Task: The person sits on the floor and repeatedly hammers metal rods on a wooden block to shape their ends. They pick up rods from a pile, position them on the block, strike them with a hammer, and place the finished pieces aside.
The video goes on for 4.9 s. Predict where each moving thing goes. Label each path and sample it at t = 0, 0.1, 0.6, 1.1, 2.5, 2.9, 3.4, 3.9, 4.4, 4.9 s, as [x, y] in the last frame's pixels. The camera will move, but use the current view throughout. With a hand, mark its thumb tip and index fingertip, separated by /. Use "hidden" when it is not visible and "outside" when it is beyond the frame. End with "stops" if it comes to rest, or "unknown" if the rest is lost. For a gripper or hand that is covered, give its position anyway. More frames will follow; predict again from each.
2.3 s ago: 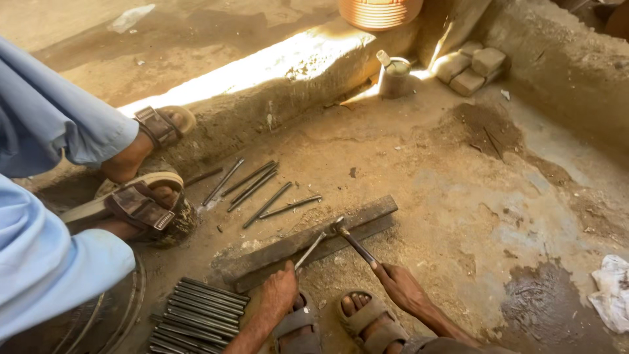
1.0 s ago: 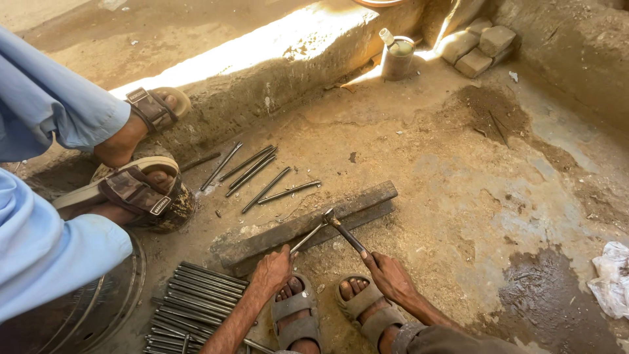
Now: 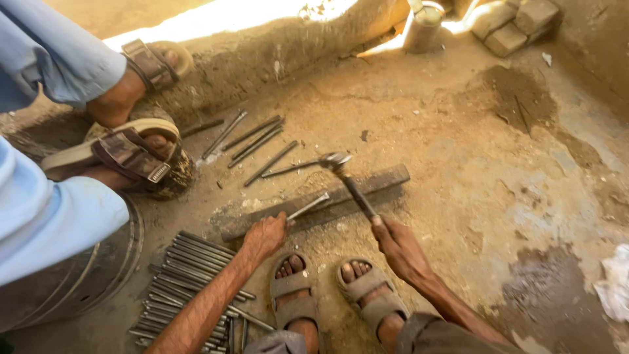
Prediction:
hammer with dark handle: [353, 189] [371, 175] [359, 193] [352, 207] [348, 215] [362, 218] [360, 212] [361, 210] [357, 210] [371, 187]
left hand: [291, 222]/[279, 224] [290, 223]/[278, 227] [288, 220]/[278, 224] [288, 222]/[279, 225] [281, 232]/[278, 228] [293, 230]/[282, 231] [293, 230]/[290, 219] [301, 230]/[292, 235] [298, 225]/[291, 233] [298, 222]/[290, 230]
right hand: [375, 225]/[378, 241] [386, 222]/[380, 238] [379, 223]/[380, 237] [369, 226]/[376, 247] [367, 236]/[373, 253] [380, 237]/[383, 253] [377, 236]/[381, 257] [379, 235]/[381, 257] [376, 236]/[377, 257] [385, 225]/[380, 242]

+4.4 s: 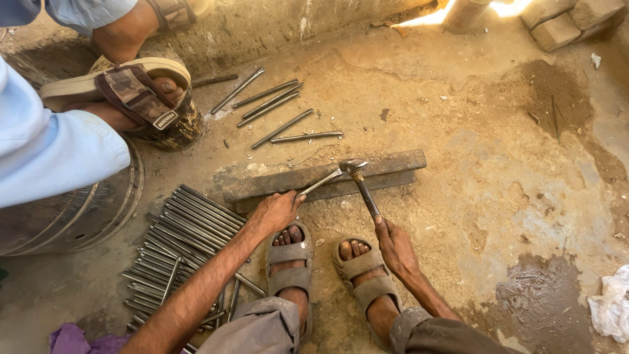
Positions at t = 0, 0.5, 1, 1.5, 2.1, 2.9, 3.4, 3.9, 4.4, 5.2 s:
hammer with dark handle: [365, 192] [384, 171] [358, 190] [366, 189] [381, 192] [381, 193] [379, 195] stops
short steel rod: [317, 184] [317, 184] [314, 184] [316, 182] [280, 125] [272, 121] stops
short steel rod: hidden hidden hidden hidden hidden hidden hidden [275, 231] [315, 198] [328, 192]
left hand: [301, 199]/[292, 206] [302, 196]/[292, 203] [303, 197]/[293, 202] [302, 197]/[292, 203] [266, 144]/[245, 127] [208, 229]/[219, 223] [210, 251]/[225, 231] [283, 228]/[287, 234] [301, 208]/[298, 218] [300, 208]/[291, 199]
right hand: [380, 221]/[377, 242] [393, 213]/[384, 228] [377, 216]/[382, 236] [383, 215]/[390, 234] [392, 216]/[396, 240] [392, 217]/[393, 236] [390, 220]/[390, 243] [389, 220]/[389, 241] [387, 220]/[388, 238] [386, 219]/[386, 234]

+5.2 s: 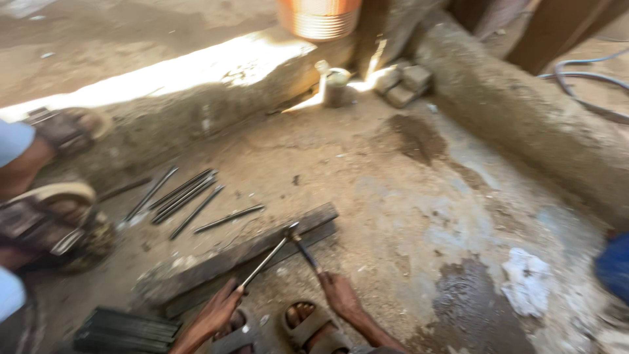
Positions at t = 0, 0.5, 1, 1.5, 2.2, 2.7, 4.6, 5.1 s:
hammer with dark handle: [305, 253] [307, 252] [301, 249] [285, 253] [285, 241] [288, 235] [298, 262] [289, 262]
short steel rod: [263, 264] [236, 268] [242, 261] [240, 263] [241, 261] [241, 261] [238, 269] [238, 267]
left hand: [237, 288]/[229, 282] [224, 280]/[236, 289] [224, 278]/[230, 288] [220, 283]/[219, 282] [218, 283]/[216, 274] [217, 280]/[216, 274] [207, 298]/[210, 277] unknown
right hand: [319, 273]/[325, 287] [323, 271]/[329, 293] [321, 270]/[326, 292] [304, 273]/[313, 294] [310, 260]/[313, 280] [308, 260]/[315, 282] [309, 283]/[319, 296] [306, 274]/[314, 289]

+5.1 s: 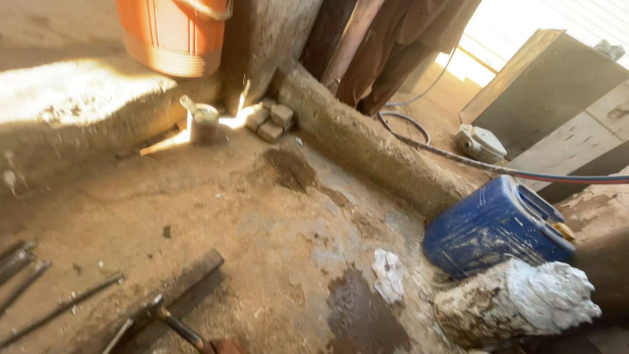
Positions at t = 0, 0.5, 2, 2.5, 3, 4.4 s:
right hand: [201, 333]/[213, 347] [201, 341]/[202, 339] unknown

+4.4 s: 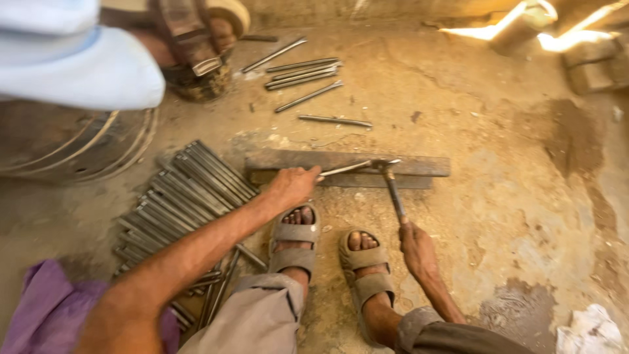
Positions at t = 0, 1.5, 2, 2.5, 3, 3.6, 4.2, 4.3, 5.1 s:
hammer with dark handle: [394, 192] [394, 187] [385, 190] [499, 164] [415, 175] [390, 184] [401, 164] [431, 140] [379, 177]
right hand: [404, 221]/[400, 240] [406, 211]/[406, 233] [398, 215]/[397, 239] [464, 217]/[430, 222] [416, 209]/[403, 226] [402, 209]/[398, 237] [420, 201]/[410, 225] [441, 194]/[424, 217] [389, 202]/[395, 227]

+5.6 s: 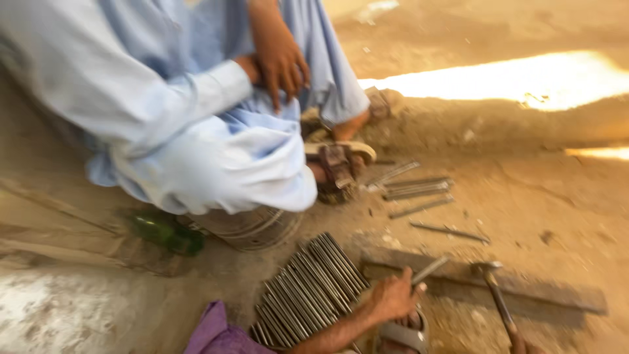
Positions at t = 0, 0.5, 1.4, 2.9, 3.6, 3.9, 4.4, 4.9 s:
hammer with dark handle: [497, 297] [498, 296] [501, 304] [506, 311] [515, 307] [501, 301] stops
short steel rod: [427, 271] [434, 278] [447, 287] [447, 286] [448, 284] [436, 293] [427, 304] [444, 275]
left hand: [425, 287]/[409, 280] [422, 292]/[413, 283] [427, 291]/[423, 281] [427, 288]/[412, 292] [428, 287]/[406, 288] [427, 297]/[419, 295] [424, 306]/[423, 312] [426, 295]/[416, 285]
right hand: [510, 306]/[503, 337] [508, 297]/[500, 328] [518, 342]/outside [528, 351]/outside [535, 347]/outside [518, 336]/outside [513, 337]/outside [515, 338]/outside

